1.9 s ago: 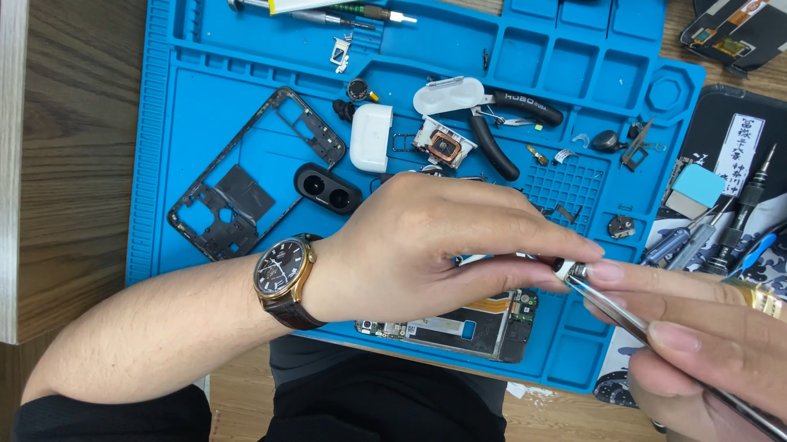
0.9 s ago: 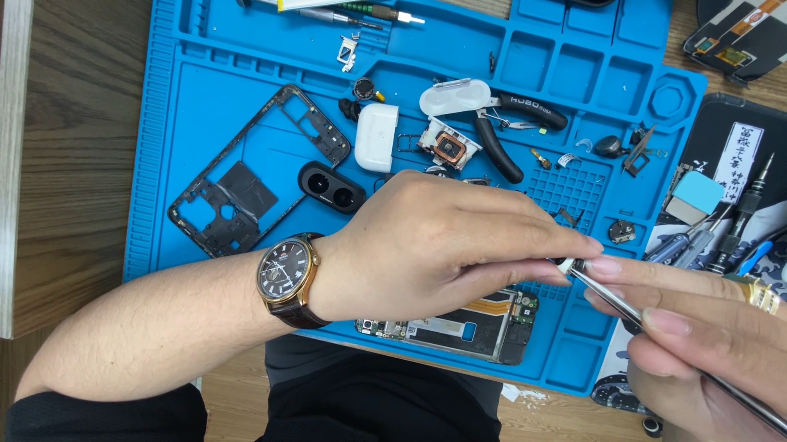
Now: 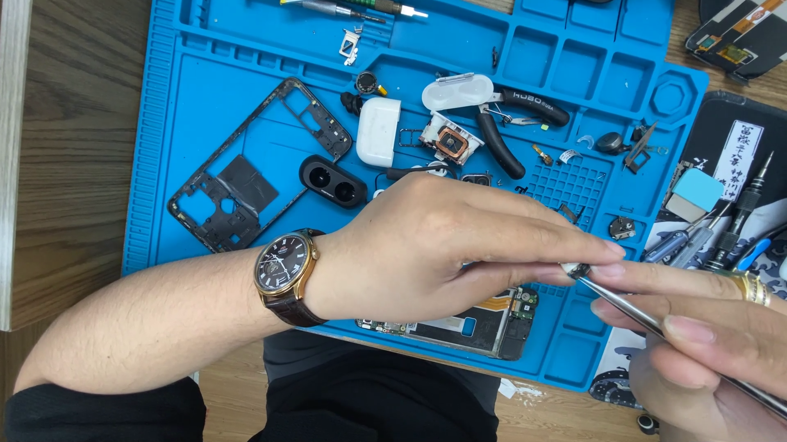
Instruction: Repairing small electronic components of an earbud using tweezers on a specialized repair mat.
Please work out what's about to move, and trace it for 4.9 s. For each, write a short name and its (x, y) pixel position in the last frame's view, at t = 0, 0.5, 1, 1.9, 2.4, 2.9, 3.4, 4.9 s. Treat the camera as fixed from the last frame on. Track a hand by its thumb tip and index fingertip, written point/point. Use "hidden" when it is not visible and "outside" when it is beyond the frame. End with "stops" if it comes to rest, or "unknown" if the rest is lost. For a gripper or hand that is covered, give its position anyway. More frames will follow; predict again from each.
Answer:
white opened earbud shell: (575, 269) (577, 279) (572, 285) (559, 280) (558, 284) (560, 275) stops
metal tweezers: (682, 344) (689, 356) (694, 334) (695, 300) (696, 283) (695, 285) (698, 282) (703, 288)
left hand: (558, 276)/(608, 251) (546, 263)/(620, 260) (537, 266)/(610, 262) (525, 262)/(600, 261) (520, 262)/(597, 265) (546, 279)/(598, 257) (550, 288)/(599, 252) (552, 283)/(601, 251)
right hand: (679, 326)/(617, 286) (683, 336)/(617, 292) (713, 369)/(697, 321) (701, 307)/(668, 272) (691, 288)/(660, 259) (701, 297)/(663, 261) (707, 294)/(670, 258) (704, 302)/(692, 259)

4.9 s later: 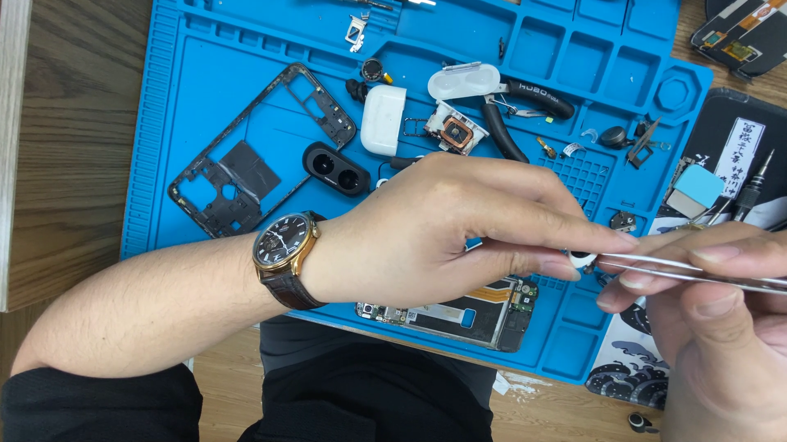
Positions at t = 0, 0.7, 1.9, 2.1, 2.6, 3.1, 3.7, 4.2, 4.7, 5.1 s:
metal tweezers: (716, 277) (709, 279) (678, 348) (674, 348) (681, 350) (679, 353) (684, 353) (684, 352) (683, 351) (690, 347)
right hand: (717, 291)/(705, 249) (727, 292)/(685, 253) (676, 339)/(615, 273) (664, 338)/(608, 271) (668, 340)/(614, 277) (672, 341)/(606, 270) (680, 349)/(626, 283) (678, 345)/(616, 276) (682, 339)/(626, 279) (689, 328)/(628, 271)

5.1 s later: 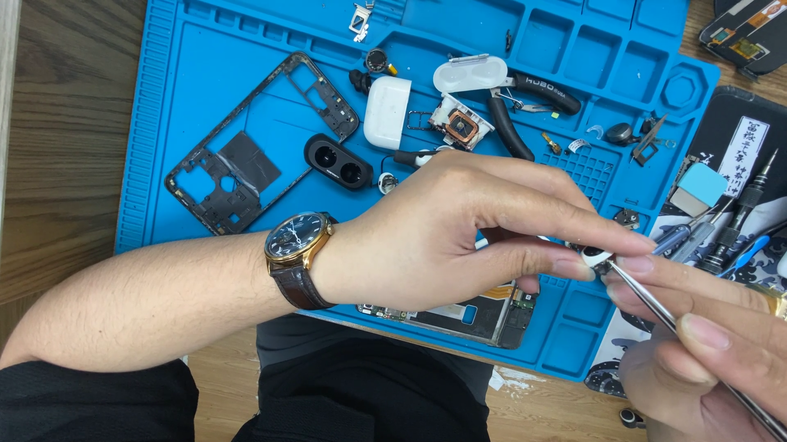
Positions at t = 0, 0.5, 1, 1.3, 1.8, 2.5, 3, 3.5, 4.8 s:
white opened earbud shell: (596, 257) (598, 210) (600, 233) (599, 237) (602, 233) (601, 229) (600, 227) (596, 235) (598, 236)
metal tweezers: (691, 345) (706, 328) (671, 351) (660, 351) (686, 353) (693, 352) (694, 352) (683, 346) (691, 347)
left hand: (579, 270)/(634, 239) (582, 228)/(634, 198) (579, 246)/(632, 216) (576, 245)/(632, 221) (587, 249)/(630, 214) (578, 241)/(634, 214) (582, 245)/(631, 210) (579, 245)/(628, 222) (581, 248)/(634, 223)
right hand: (691, 326)/(630, 269) (691, 314)/(657, 287) (641, 350)/(619, 279) (613, 360)/(627, 298) (684, 331)/(627, 301) (685, 330)/(619, 279) (689, 325)/(623, 282) (685, 328)/(620, 266) (701, 337)/(641, 279)

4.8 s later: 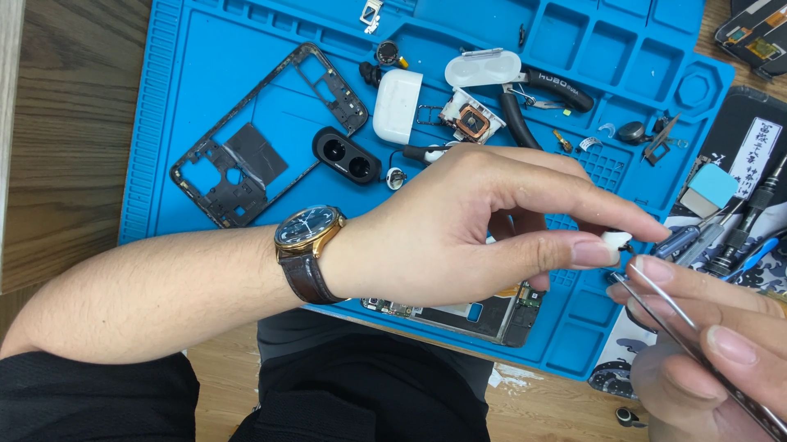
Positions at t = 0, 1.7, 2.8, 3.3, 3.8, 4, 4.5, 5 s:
white opened earbud shell: (616, 241) (605, 269) (609, 249) (613, 254) (614, 247) stops
metal tweezers: (701, 352) (710, 378) (701, 375) (704, 373) (707, 352) (703, 353) (699, 353) (699, 345)
left hand: (599, 252)/(653, 228) (593, 278)/(639, 277) (596, 265)/(650, 240) (598, 267)/(643, 249) (592, 264)/(647, 235) (589, 258)/(647, 234) stops
right hand: (712, 343)/(651, 282) (684, 376)/(706, 354) (705, 379)/(679, 330) (711, 355)/(656, 305) (721, 348)/(660, 290) (721, 352)/(674, 304) (717, 349)/(667, 284) (709, 331)/(653, 260)

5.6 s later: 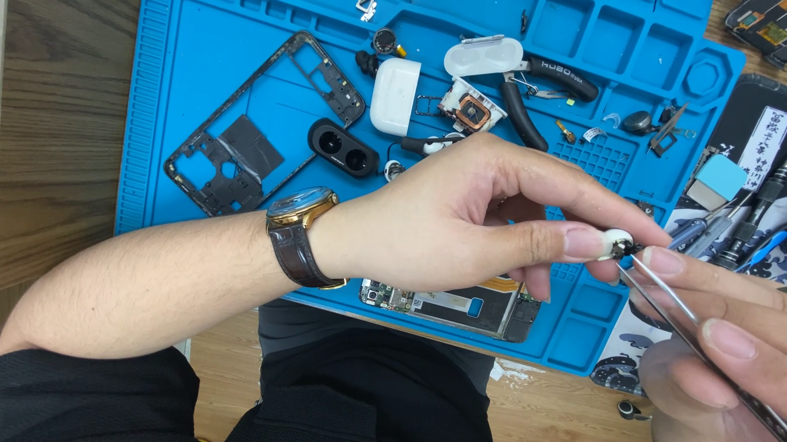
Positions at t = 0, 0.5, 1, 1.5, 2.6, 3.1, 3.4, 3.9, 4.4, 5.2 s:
white opened earbud shell: (619, 243) (617, 244) (617, 240) (613, 234) (612, 232) (611, 230) (612, 230) (619, 198) (616, 191) (622, 172)
metal tweezers: (701, 344) (698, 344) (691, 339) (684, 338) (682, 338) (677, 337) (671, 338) (689, 305) (699, 304) (747, 277)
left hand: (591, 250)/(653, 232) (587, 251)/(652, 229) (588, 250)/(649, 222) (589, 246)/(646, 218) (587, 244)/(646, 214) (587, 237)/(645, 212) (590, 236)/(647, 210) (592, 208)/(650, 178) (595, 199)/(647, 172) (597, 185)/(651, 148)
right hand: (709, 336)/(669, 273) (710, 330)/(660, 281) (699, 347)/(663, 276) (678, 349)/(649, 273) (679, 339)/(640, 261) (661, 379)/(661, 297) (639, 379)/(647, 301) (640, 304)/(645, 290) (689, 316)/(618, 275) (717, 302)/(702, 252)

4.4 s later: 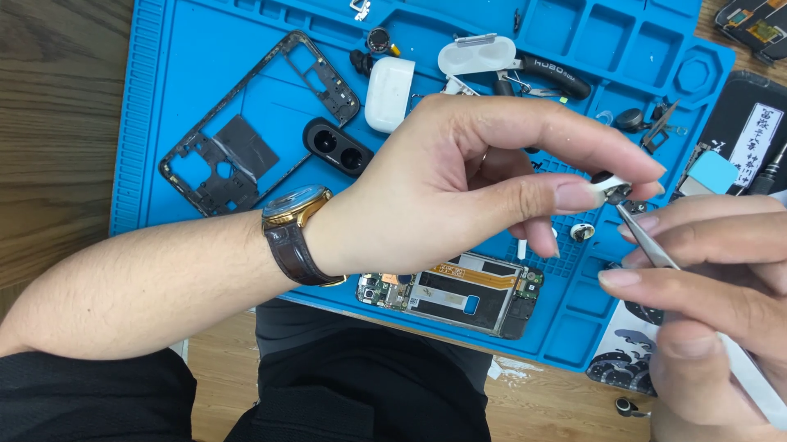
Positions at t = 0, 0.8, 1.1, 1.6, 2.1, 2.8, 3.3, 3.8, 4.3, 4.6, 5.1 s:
white opened earbud shell: (611, 188) (617, 168) (617, 173) (618, 173) (616, 174) (600, 149) (601, 149) (603, 140) (604, 129) (604, 124) (604, 121)
metal tweezers: (694, 298) (740, 272) (718, 270) (718, 268) (712, 267) (690, 251) (681, 262) (676, 264) (667, 257) (660, 253) (658, 254)
left hand: (591, 195)/(642, 168) (593, 182)/(645, 145) (591, 189)/(644, 151) (591, 188)/(647, 149) (589, 190)/(642, 152) (580, 168)/(628, 127) (582, 164)/(629, 123) (578, 162)/(625, 117) (581, 156)/(623, 102) (576, 145)/(624, 92) (573, 145)/(621, 88)
right hand: (684, 310)/(615, 271) (711, 296)/(696, 247) (730, 302)/(717, 244) (726, 307)/(718, 240) (713, 308)/(704, 248) (686, 275)/(676, 215) (667, 274)/(662, 233) (644, 283)/(654, 248) (640, 265)/(662, 240) (641, 269)/(663, 245) (636, 265)/(661, 250)

